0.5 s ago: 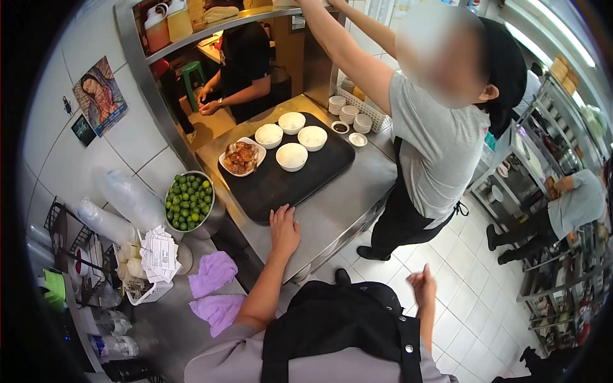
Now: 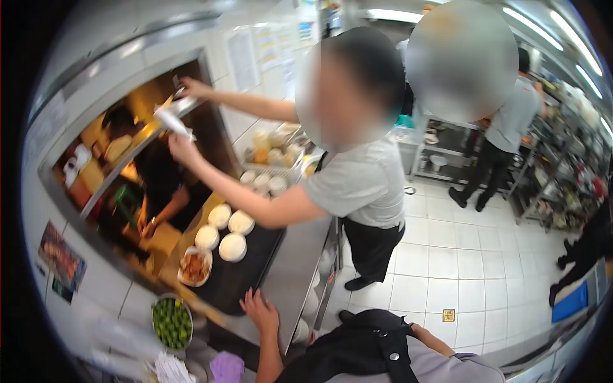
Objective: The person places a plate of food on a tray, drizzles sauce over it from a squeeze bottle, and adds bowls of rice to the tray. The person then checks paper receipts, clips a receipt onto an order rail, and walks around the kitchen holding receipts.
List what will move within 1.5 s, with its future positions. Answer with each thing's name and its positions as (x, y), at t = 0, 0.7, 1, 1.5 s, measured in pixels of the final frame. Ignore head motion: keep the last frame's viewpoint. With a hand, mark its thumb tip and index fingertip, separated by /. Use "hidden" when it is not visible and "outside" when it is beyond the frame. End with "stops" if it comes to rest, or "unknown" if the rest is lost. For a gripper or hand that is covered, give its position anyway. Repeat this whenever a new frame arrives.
right hand: (399, 333)/(401, 331) (395, 306)/(394, 306) (384, 304)/(383, 304) (378, 296)/(379, 298)

